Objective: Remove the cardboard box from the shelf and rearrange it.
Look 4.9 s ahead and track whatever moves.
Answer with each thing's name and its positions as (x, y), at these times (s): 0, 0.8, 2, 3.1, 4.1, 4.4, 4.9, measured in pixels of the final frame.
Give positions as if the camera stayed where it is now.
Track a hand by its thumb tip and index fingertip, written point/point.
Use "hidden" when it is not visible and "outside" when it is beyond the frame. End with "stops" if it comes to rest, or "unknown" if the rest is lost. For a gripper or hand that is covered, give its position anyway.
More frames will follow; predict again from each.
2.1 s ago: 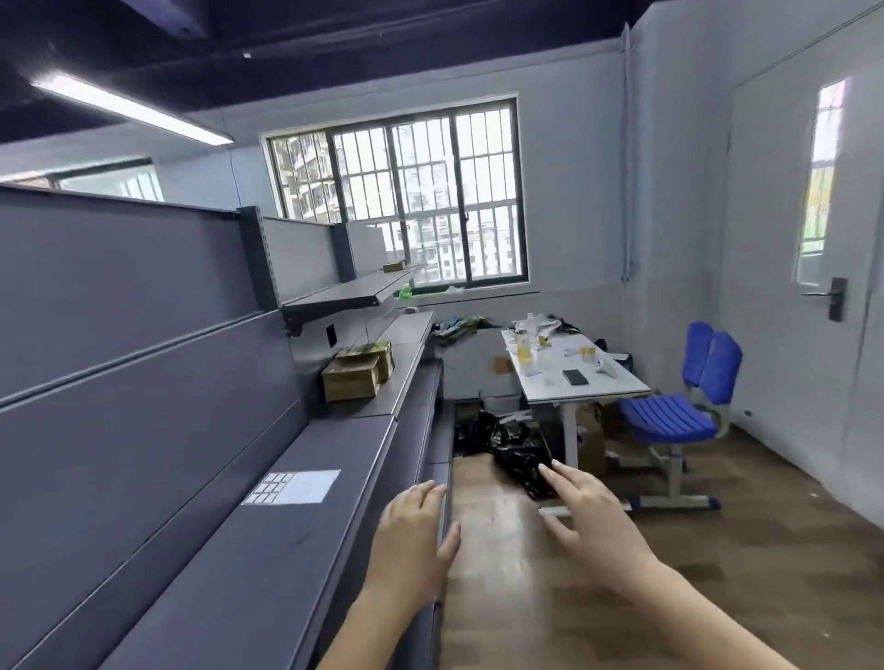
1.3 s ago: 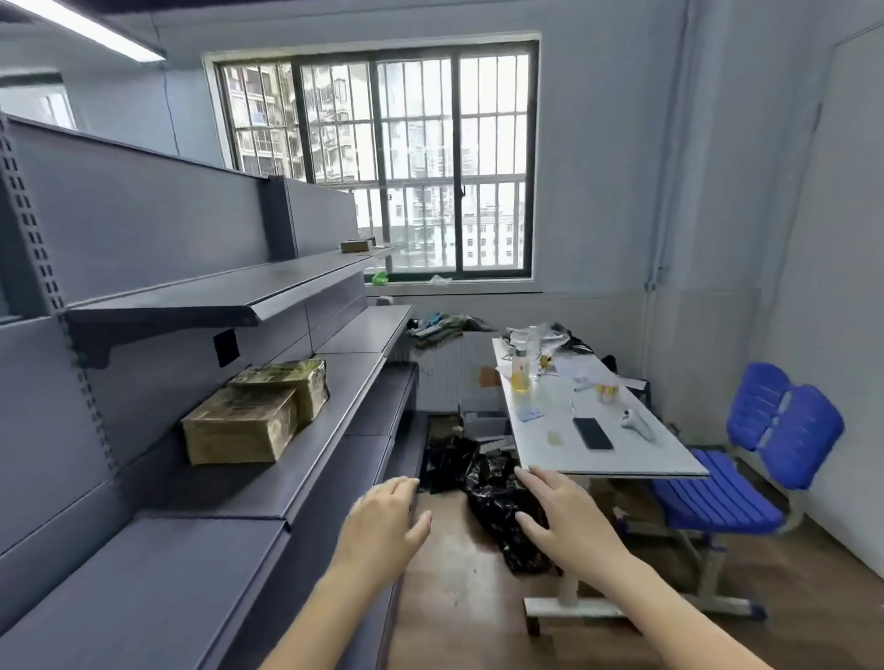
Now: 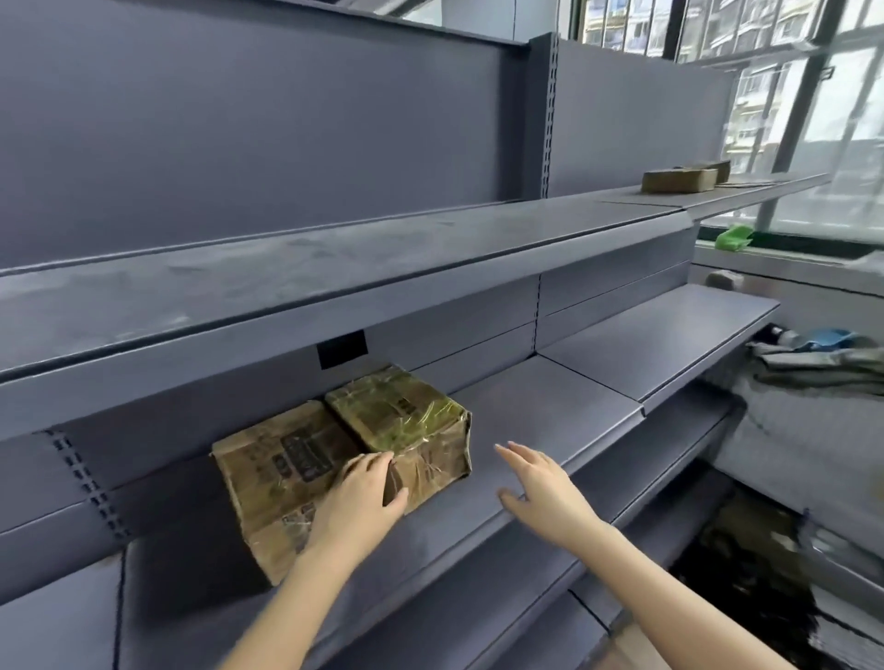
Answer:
cardboard box with yellow-green tape: (403, 427) (402, 433) (190, 562) hidden hidden hidden hidden
left hand: (407, 478)/(393, 439) (422, 448)/(372, 409) (252, 634)/(149, 600) unknown
right hand: (494, 481)/(492, 431) (444, 440)/(439, 380) (317, 533)/(250, 476) unknown

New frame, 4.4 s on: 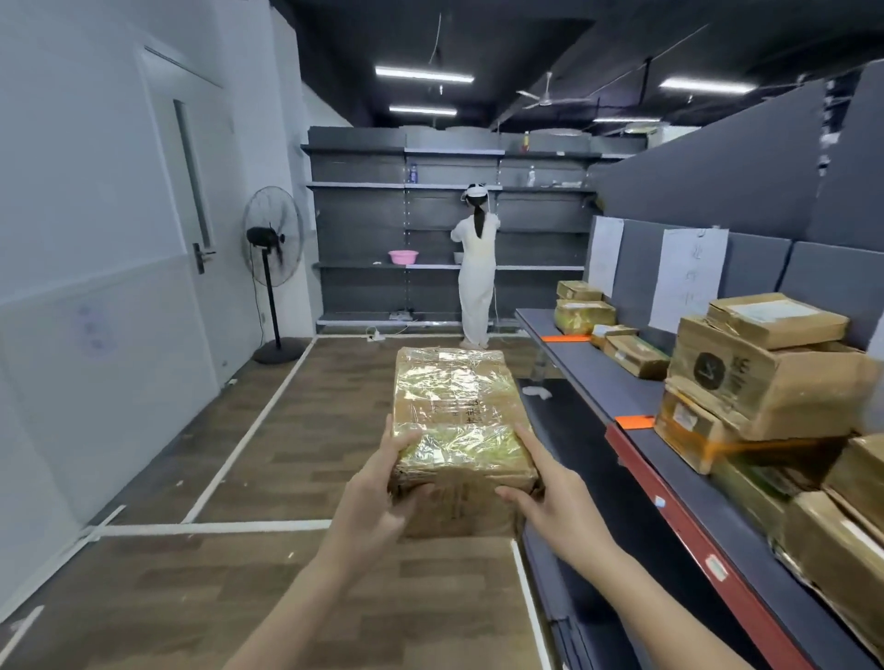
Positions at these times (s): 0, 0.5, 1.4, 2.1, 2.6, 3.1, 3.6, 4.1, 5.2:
cardboard box with yellow-green tape: (460, 438) (495, 359) (583, 298) (589, 286) (586, 279) (589, 286) (581, 277) (588, 279) (579, 277)
left hand: (431, 495)/(425, 435) (475, 385)/(475, 354) (566, 306)/(571, 281) (571, 296)/(576, 271) (577, 301)/(588, 274) (572, 296)/(586, 270) (568, 308)/(579, 277) (573, 306)/(583, 276) (578, 257)/(585, 249)
right hand: (495, 487)/(511, 417) (512, 389)/(523, 343) (596, 324)/(607, 296) (590, 310)/(613, 298) (577, 289)/(590, 265) (600, 306)/(608, 289) (569, 283)/(591, 272) (599, 289)/(608, 277) (595, 289)/(603, 268)

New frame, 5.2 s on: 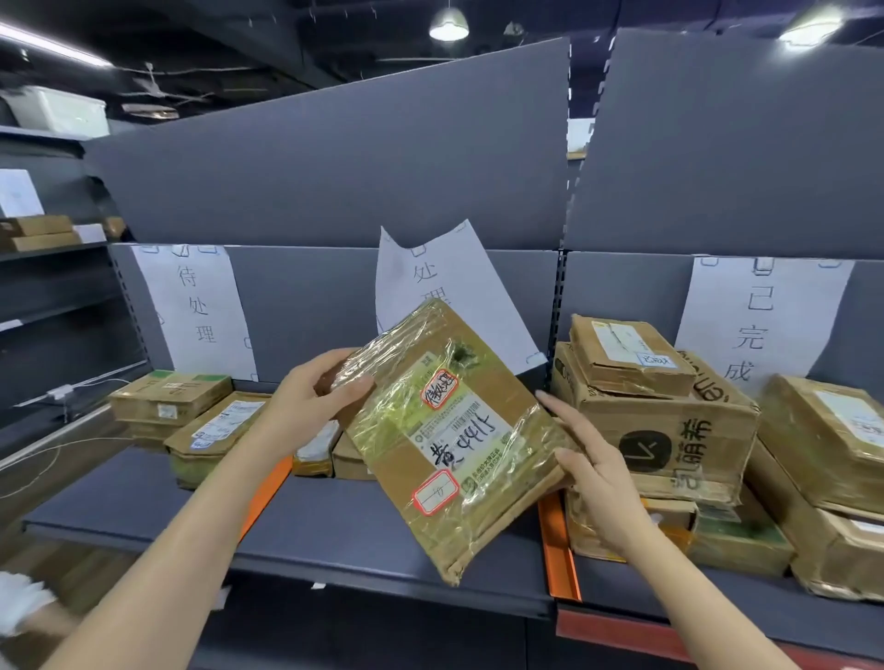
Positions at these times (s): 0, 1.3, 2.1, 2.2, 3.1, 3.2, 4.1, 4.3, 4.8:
cardboard box with yellow-green tape: (453, 435) (323, 523) outside outside (35, 464) (51, 462) (63, 437) (66, 440) (46, 438)
left hand: (369, 377)/(377, 353) (291, 577)/(228, 508) outside outside (27, 475)/outside (44, 469)/outside (23, 434)/(65, 430) (59, 444)/(70, 430) (154, 417)/(170, 402)
right hand: (557, 453)/(530, 396) (380, 567)/(395, 487) (88, 534)/(119, 484) (56, 520)/(85, 471) (102, 439)/(119, 424) (112, 435)/(133, 425) (97, 464)/(121, 422) (98, 465)/(121, 423) (182, 427)/(208, 402)

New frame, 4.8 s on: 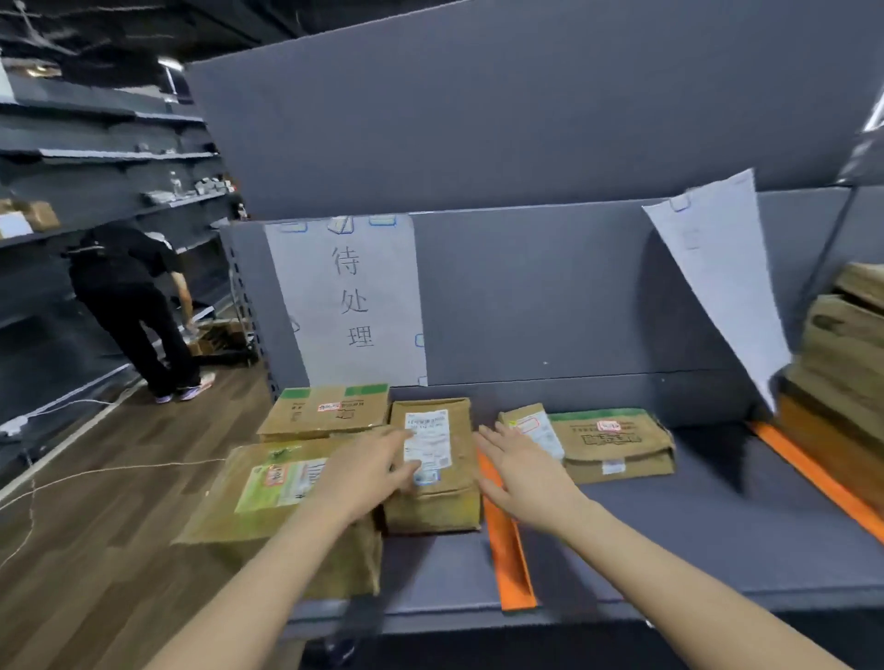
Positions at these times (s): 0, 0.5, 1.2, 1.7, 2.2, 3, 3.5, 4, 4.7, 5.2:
left hand: (418, 456)/(411, 431) outside outside outside unknown
right hand: (471, 465)/(470, 424) outside unknown

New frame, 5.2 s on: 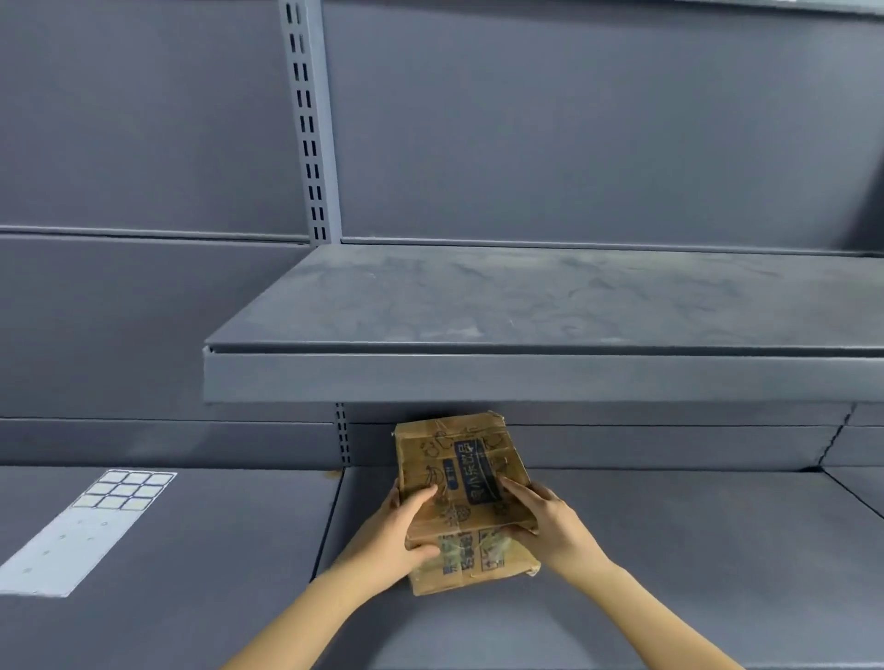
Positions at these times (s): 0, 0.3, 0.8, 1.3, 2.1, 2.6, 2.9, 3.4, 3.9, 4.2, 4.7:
cardboard box with blue print: (464, 499) (348, 518) outside outside hidden hidden hidden hidden outside outside outside
left hand: (441, 542)/(440, 477) (316, 614)/(308, 530) outside unknown
right hand: (503, 527)/(499, 470) (419, 557)/(386, 496) outside outside unknown

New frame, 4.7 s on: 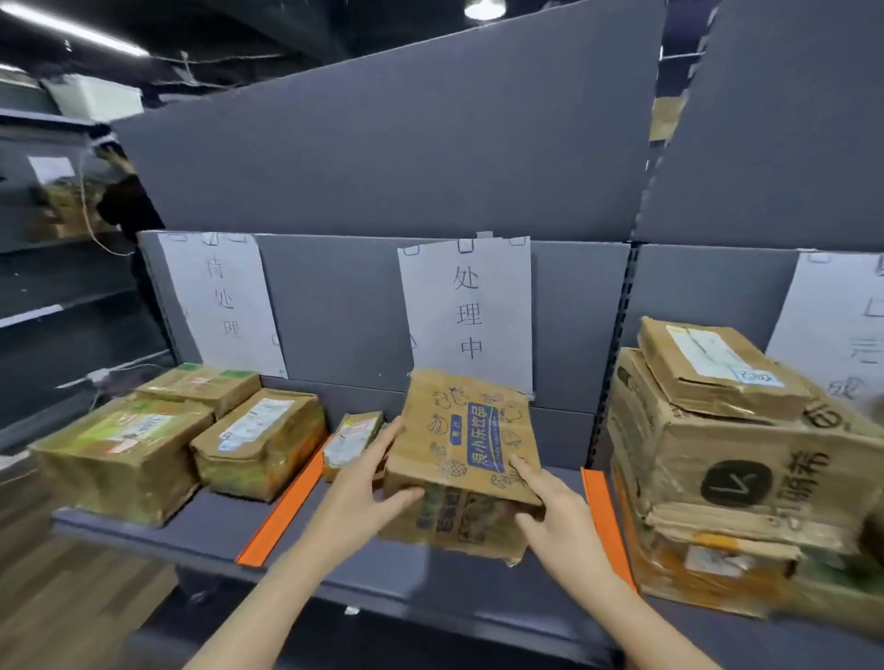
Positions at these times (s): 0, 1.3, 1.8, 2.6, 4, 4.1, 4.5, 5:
cardboard box with blue print: (463, 463) (489, 432) (477, 425) (500, 453) (532, 523) (532, 519) (530, 483) (529, 473)
left hand: (420, 489)/(404, 418) (473, 476)/(472, 386) (451, 477)/(423, 408) (478, 508)/(432, 410) (507, 549)/(473, 487) (508, 541)/(476, 479) (504, 495)/(473, 449) (504, 486)/(472, 443)
right hand: (526, 515)/(507, 453) (524, 483)/(523, 435) (552, 494)/(553, 445) (543, 522)/(598, 440) (565, 561)/(605, 515) (565, 553)/(603, 509) (555, 508)/(586, 477) (554, 495)/(584, 465)

